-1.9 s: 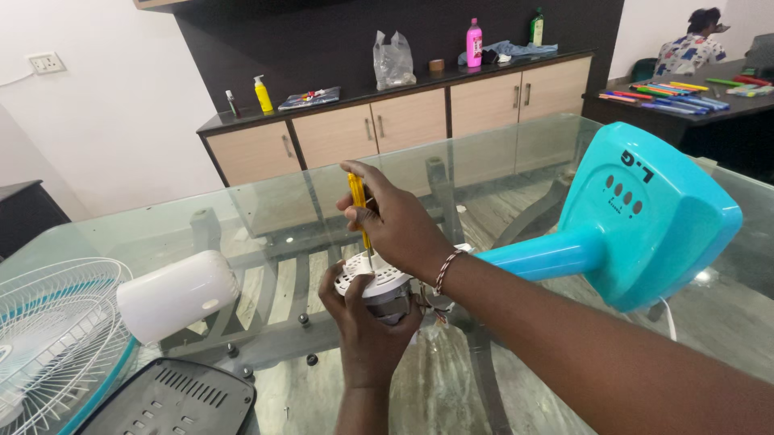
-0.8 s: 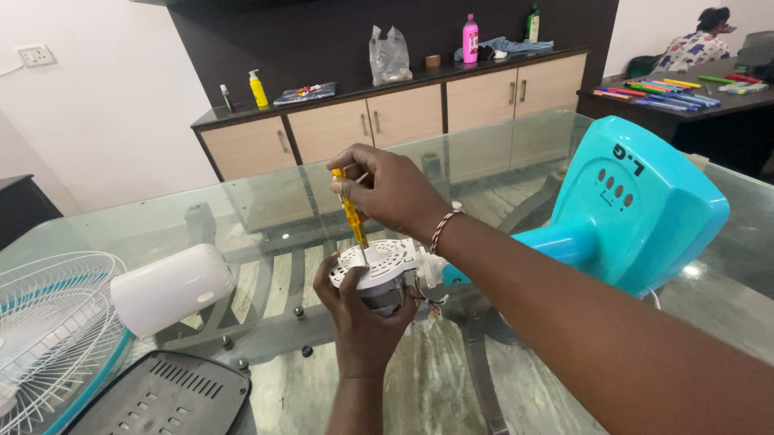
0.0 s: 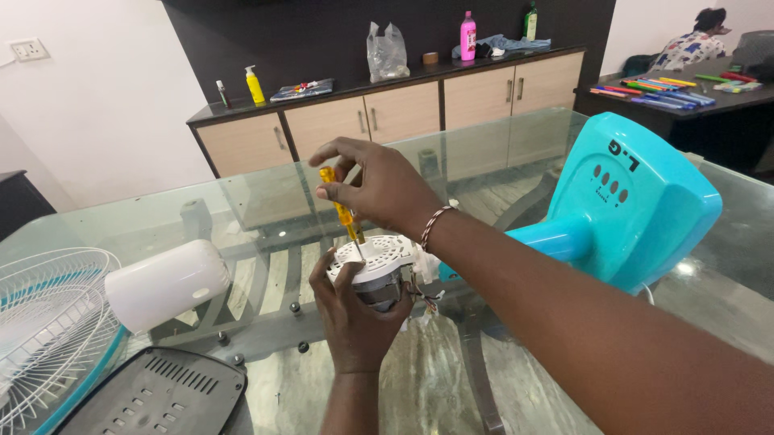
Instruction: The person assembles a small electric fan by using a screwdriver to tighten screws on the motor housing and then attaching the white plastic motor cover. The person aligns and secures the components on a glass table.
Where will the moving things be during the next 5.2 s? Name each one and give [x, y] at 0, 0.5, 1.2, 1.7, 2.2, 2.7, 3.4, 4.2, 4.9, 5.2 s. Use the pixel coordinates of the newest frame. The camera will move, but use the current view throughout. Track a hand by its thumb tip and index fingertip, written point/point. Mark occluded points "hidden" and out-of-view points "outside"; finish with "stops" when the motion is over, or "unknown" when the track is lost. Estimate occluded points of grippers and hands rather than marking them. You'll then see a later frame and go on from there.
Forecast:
right hand: [324, 196]/[321, 171] [319, 195]/[335, 180] [319, 193]/[325, 172] [323, 198]/[332, 179] [297, 207]/[320, 179] [332, 196]/[325, 146] [328, 202]/[325, 161] [323, 183]/[325, 161] [322, 191]/[322, 170] [303, 205]/[331, 171]

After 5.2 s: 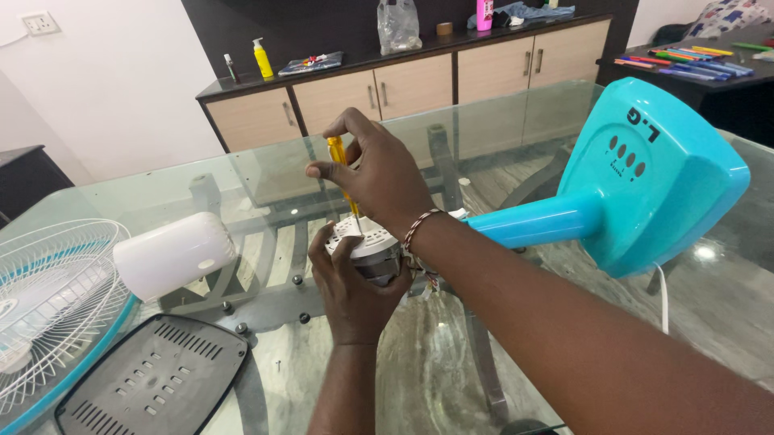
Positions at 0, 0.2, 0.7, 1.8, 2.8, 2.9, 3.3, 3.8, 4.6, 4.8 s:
yellow-handled screwdriver: [347, 186] [350, 186] [332, 186] [365, 175] [419, 198] [418, 197] [417, 195] [410, 196] [416, 201] [423, 206]
turquoise fan stand with motor: [564, 217] [563, 217] [558, 221] [549, 224] [556, 233] [552, 231] [552, 232] [553, 230] [562, 229] [569, 226]
left hand: [402, 262]/[354, 236] [402, 262]/[352, 237] [406, 266]/[350, 235] [400, 276]/[348, 246] [256, 286]/[247, 267] [213, 293]/[215, 285] [181, 300]/[177, 289] [169, 301]/[177, 290] [246, 240]/[248, 229] [300, 227]/[302, 223]
right hand: [302, 176]/[332, 141] [308, 172]/[347, 143] [315, 193]/[309, 141] [359, 163]/[367, 125] [415, 202]/[411, 177] [416, 203]/[412, 179] [416, 206]/[411, 179] [409, 211]/[408, 178] [415, 217]/[413, 179] [420, 220]/[419, 180]

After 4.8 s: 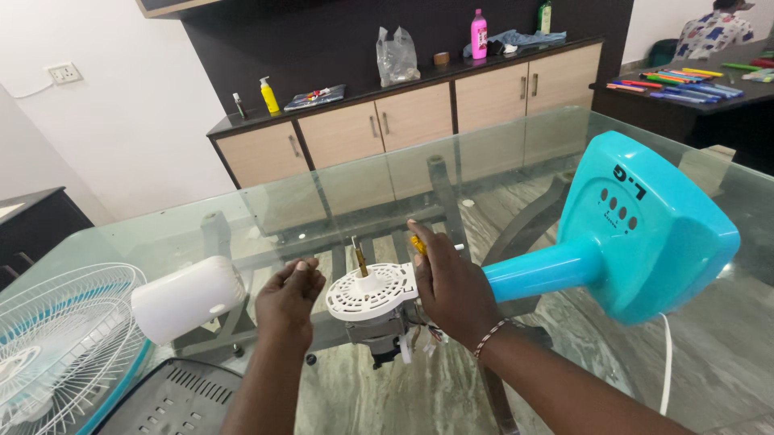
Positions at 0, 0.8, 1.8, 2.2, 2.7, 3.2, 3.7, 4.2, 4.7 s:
yellow-handled screwdriver: [420, 247] [520, 344] [370, 224] [387, 224] [417, 225] [408, 230] [401, 230] [398, 230] [406, 233]
turquoise fan stand with motor: [562, 266] [540, 266] [349, 223] [342, 233] [351, 231] [351, 233] [352, 234] [346, 224] [346, 222]
small metal screw: [313, 261] hidden hidden [343, 304] [404, 310] [353, 308] [384, 301] [405, 301] [424, 328]
left hand: [301, 264]/[303, 260] [320, 258]/[336, 254] [298, 310]/[291, 310] [336, 316]/[324, 312] [400, 319]/[384, 307] [353, 312]/[338, 313] [385, 312]/[365, 291] [403, 318]/[397, 290] [417, 333]/[414, 322]
right hand: [417, 260]/[415, 222] [515, 278]/[508, 297] [345, 219]/[350, 236] [344, 226]/[354, 255] [407, 203]/[394, 215] [401, 241]/[409, 242] [395, 239]/[403, 237] stops

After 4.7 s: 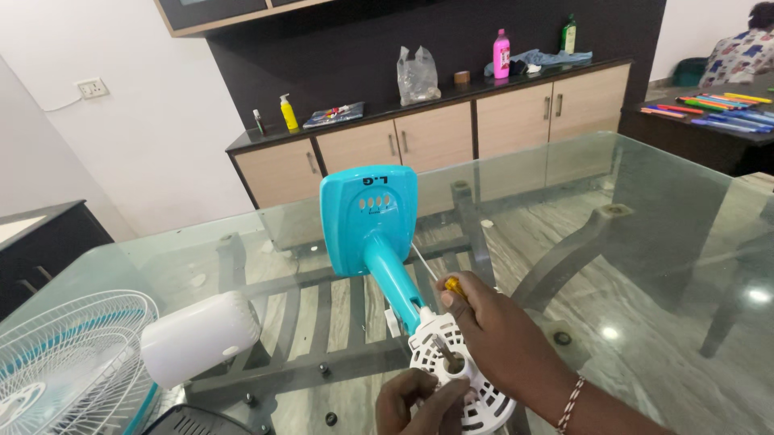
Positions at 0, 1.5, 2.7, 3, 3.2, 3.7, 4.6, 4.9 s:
yellow-handled screwdriver: [455, 286] [456, 283] [481, 316] [496, 313] [497, 315] [468, 329] [472, 367] [473, 369]
turquoise fan stand with motor: [387, 267] [390, 284] [391, 300] [403, 294] [407, 286] [384, 277] stops
small metal screw: [469, 387] [474, 392] [463, 388] [484, 376] [478, 369] [430, 381] [440, 382] [437, 386]
left hand: [461, 392]/[459, 381] [462, 403]/[464, 388] [460, 403]/[455, 384] [475, 387]/[471, 371] [472, 381]/[470, 366] [425, 394]/[423, 378] [437, 394]/[430, 375] [437, 392]/[419, 368]
right hand: [442, 294]/[448, 291] [449, 295]/[450, 288] [472, 286]/[464, 246] [503, 276]/[492, 268] [513, 281]/[501, 281] [481, 292]/[472, 285] [456, 397]/[453, 375] [452, 397]/[447, 373]

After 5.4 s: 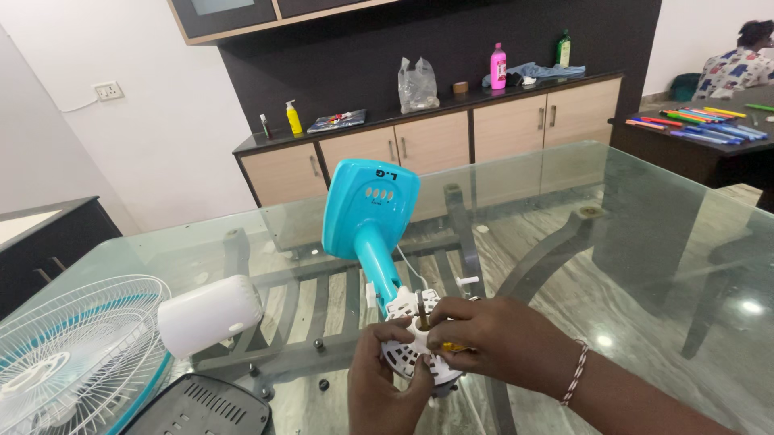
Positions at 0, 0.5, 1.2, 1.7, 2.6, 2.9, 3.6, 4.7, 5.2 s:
yellow-handled screwdriver: [452, 347] [462, 346] [465, 353] [460, 342] [458, 335] [469, 339] [488, 346] [483, 338] [481, 334]
small metal screw: [428, 354] [430, 353] [430, 356] [430, 358] [433, 358] [435, 356] [452, 356] [450, 360] [452, 362]
left hand: [427, 362]/[408, 336] [428, 364]/[413, 341] [426, 368]/[427, 354] [426, 369]/[420, 358] [432, 367]/[427, 359] [434, 367]/[423, 357] [448, 368]/[434, 360] [444, 374]/[433, 367] [445, 374]/[434, 367]
right hand: [442, 361]/[438, 347] [452, 359]/[446, 344] [453, 368]/[440, 355] [447, 364]/[438, 355] [445, 364]/[438, 354] [452, 358]/[442, 343] [471, 360]/[467, 348] [464, 365]/[452, 353] [465, 364]/[452, 356]

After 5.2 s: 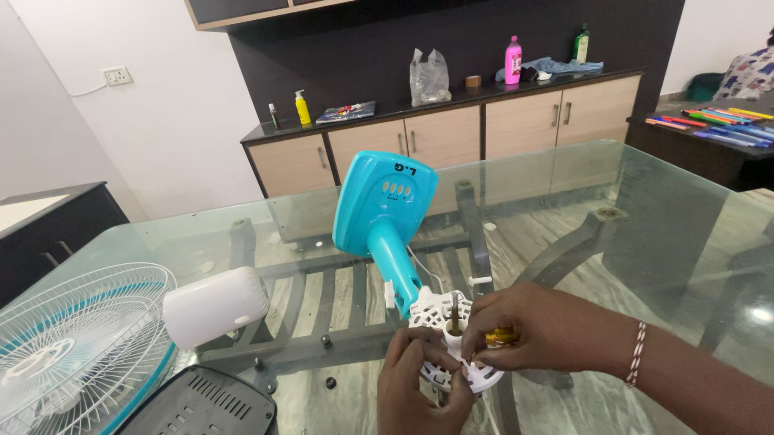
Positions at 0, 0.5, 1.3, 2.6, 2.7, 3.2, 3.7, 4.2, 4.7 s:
yellow-handled screwdriver: [501, 336] [496, 343] [499, 347] [506, 339] [499, 330] [490, 319] [496, 300] [469, 302] [464, 304]
turquoise fan stand with motor: [391, 255] [390, 257] [396, 257] [392, 256] [393, 257] [394, 258] [399, 263] stops
small metal screw: [468, 364] [464, 360] [471, 362] [466, 360] [468, 359] [470, 350] [460, 351] [455, 348] [449, 346]
left hand: [459, 375]/[447, 367] [457, 374]/[447, 366] [467, 372]/[455, 364] [460, 372]/[454, 360] [462, 368]/[454, 358] [466, 356]/[459, 349] [454, 354]/[449, 344] [449, 352]/[446, 341] [447, 353]/[443, 345]
right hand: [483, 366]/[468, 358] [484, 364]/[465, 350] [492, 362]/[482, 346] [479, 365]/[465, 352] [478, 363]/[474, 350] [474, 350]/[484, 353] [476, 283]/[455, 277] [454, 278]/[440, 248] [450, 284]/[439, 252]

